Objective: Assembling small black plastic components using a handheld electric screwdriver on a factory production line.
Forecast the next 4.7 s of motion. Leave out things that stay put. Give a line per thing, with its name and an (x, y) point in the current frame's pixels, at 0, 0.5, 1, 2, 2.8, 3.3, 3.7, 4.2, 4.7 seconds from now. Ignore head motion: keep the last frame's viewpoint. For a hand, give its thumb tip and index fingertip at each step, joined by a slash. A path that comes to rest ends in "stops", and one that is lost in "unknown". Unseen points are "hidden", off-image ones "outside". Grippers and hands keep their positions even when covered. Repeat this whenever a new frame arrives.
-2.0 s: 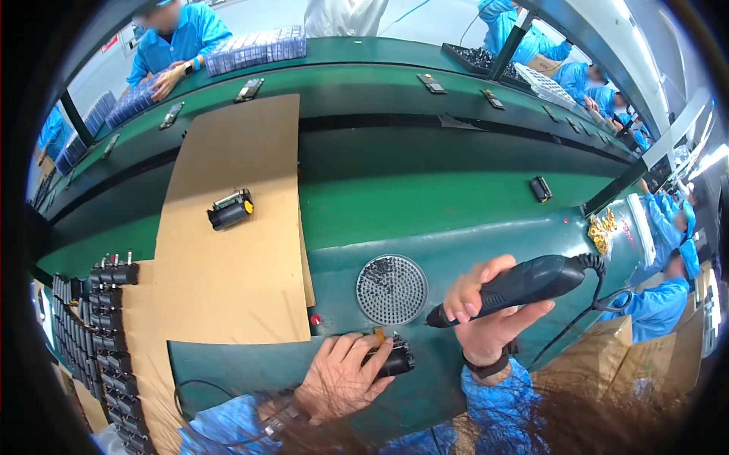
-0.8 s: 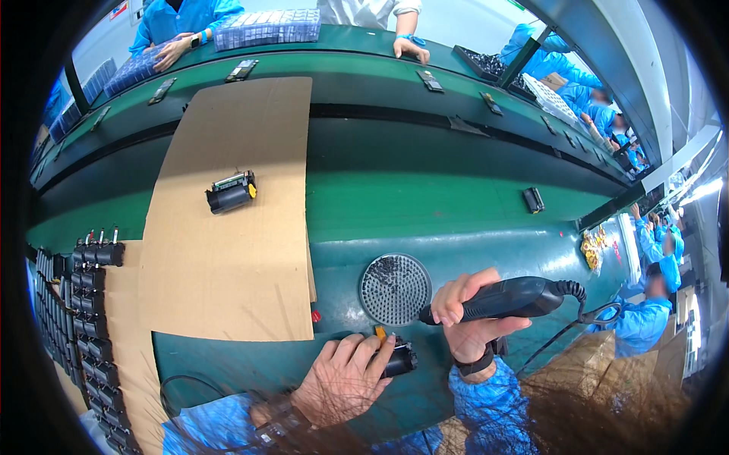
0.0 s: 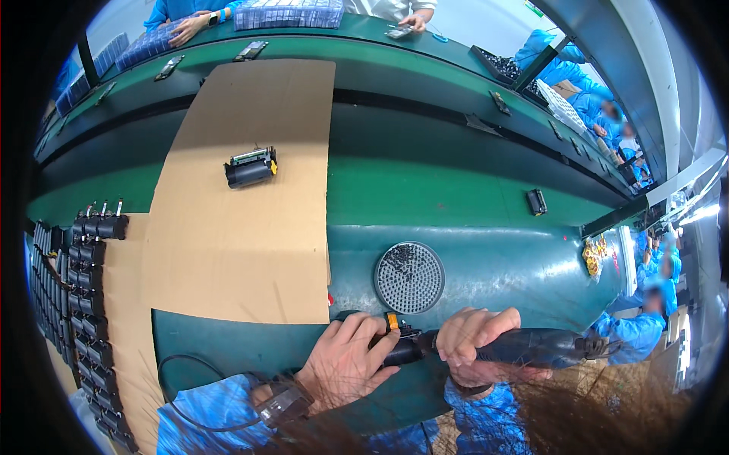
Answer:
black electric screwdriver: (518, 347) (518, 345) (508, 344) (517, 296) (529, 309) (507, 356) (495, 359) (484, 357) (541, 334)
right hand: (555, 378)/(488, 338) (552, 379)/(483, 339) (535, 383)/(466, 341) (555, 322)/(495, 281) (570, 336)/(512, 296) (542, 389)/(467, 348) (521, 394)/(455, 349) (508, 395)/(432, 350) (581, 359)/(534, 328)

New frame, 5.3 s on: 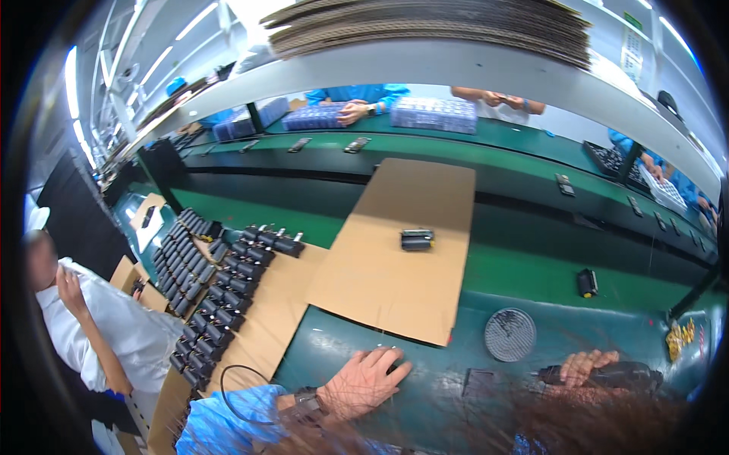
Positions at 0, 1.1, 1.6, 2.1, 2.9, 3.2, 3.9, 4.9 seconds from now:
black electric screwdriver: (604, 374) (608, 376) (607, 348) (603, 349) (598, 351) (597, 350) (594, 344) (574, 339)
black plastic component with orange tab: (390, 363) (283, 259) stops
black plastic component with orange tab: (587, 282) (587, 282) (587, 282) (575, 271) (487, 383) stops
left hand: (394, 390)/(403, 369) (292, 269)/(282, 252) (477, 317)/(481, 284) (567, 287)/(568, 286) (478, 404)/(491, 373) (496, 405)/(509, 376) (471, 405)/(485, 372) (472, 407)/(486, 374)
right hand: (629, 393)/(600, 366) (627, 388)/(601, 364) (628, 361)/(594, 340) (618, 352)/(588, 340) (617, 360)/(588, 342) (622, 365)/(606, 345) (629, 364)/(589, 333) (592, 359)/(554, 333)

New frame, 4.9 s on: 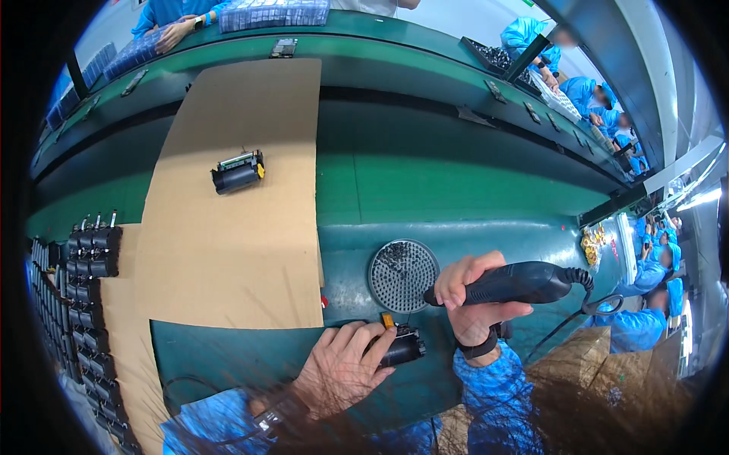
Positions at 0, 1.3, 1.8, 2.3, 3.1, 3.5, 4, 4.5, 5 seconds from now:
black electric screwdriver: (507, 283) (505, 337) (539, 311) (516, 287) (524, 293) (508, 349) (493, 342) (476, 346) (542, 314)
left hand: (389, 373)/(391, 332) (391, 369)/(391, 326) (391, 372)/(392, 329) (390, 370)/(392, 329) (392, 368)/(387, 320) (392, 367)/(385, 318) (392, 365)/(385, 319) (390, 365)/(384, 317) (392, 370)/(389, 328)
right hand: (541, 312)/(473, 274) (534, 371)/(467, 331) (574, 341)/(517, 297) (555, 310)/(495, 273) (565, 321)/(508, 276) (545, 379)/(470, 344) (527, 377)/(454, 334) (507, 384)/(431, 339) (580, 334)/(534, 304)

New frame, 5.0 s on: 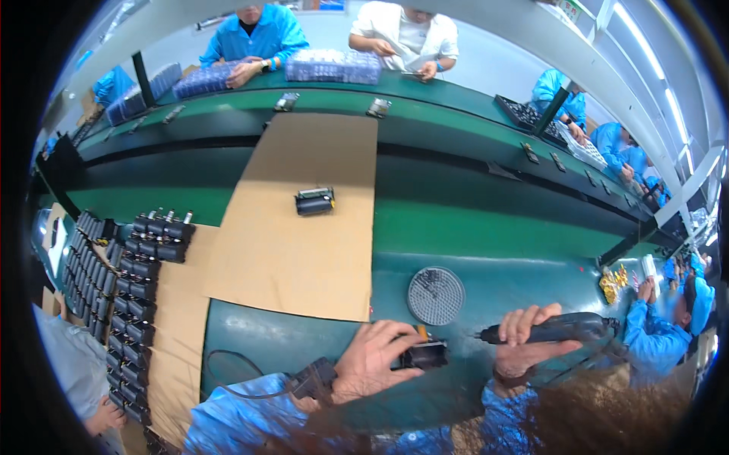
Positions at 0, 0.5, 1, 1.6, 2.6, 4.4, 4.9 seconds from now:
black electric screwdriver: (549, 330) (556, 323) (552, 324) (547, 326) (545, 318) (519, 341) (513, 342)
black plastic component with orange tab: (421, 355) (329, 362) (167, 311) (172, 270) stops
black plastic component with orange tab: (314, 201) (314, 201) (314, 201) (314, 201) (423, 355) stops
left hand: (419, 375)/(421, 338) (336, 390)/(349, 363) (189, 319)/(164, 295) (266, 239)/(257, 208) (413, 380)/(423, 347) (416, 380)/(427, 343) (415, 379)/(423, 339)
right hand: (584, 348)/(542, 321) (575, 332)/(544, 315) (579, 328)/(546, 313) (577, 333)/(539, 321) (576, 340)/(530, 307) (548, 367)/(491, 334) (536, 372)/(481, 338)

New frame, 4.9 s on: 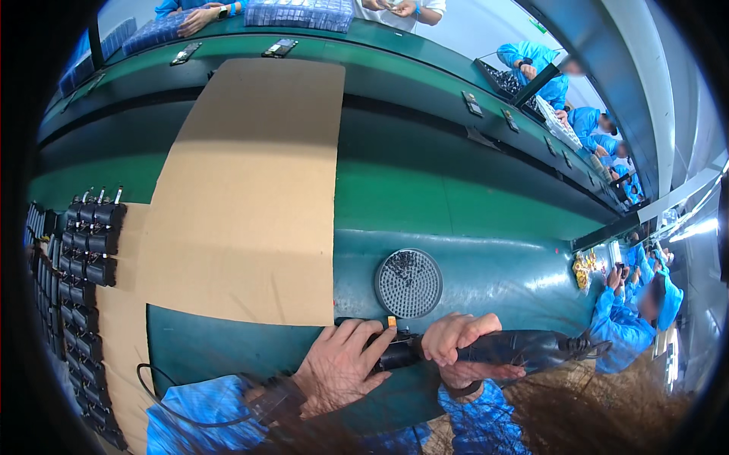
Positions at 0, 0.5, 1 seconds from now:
black electric screwdriver: (503, 347) (515, 301) (503, 294)
right hand: (527, 380)/(466, 342) (556, 333)/(502, 288) (539, 318)/(482, 280)

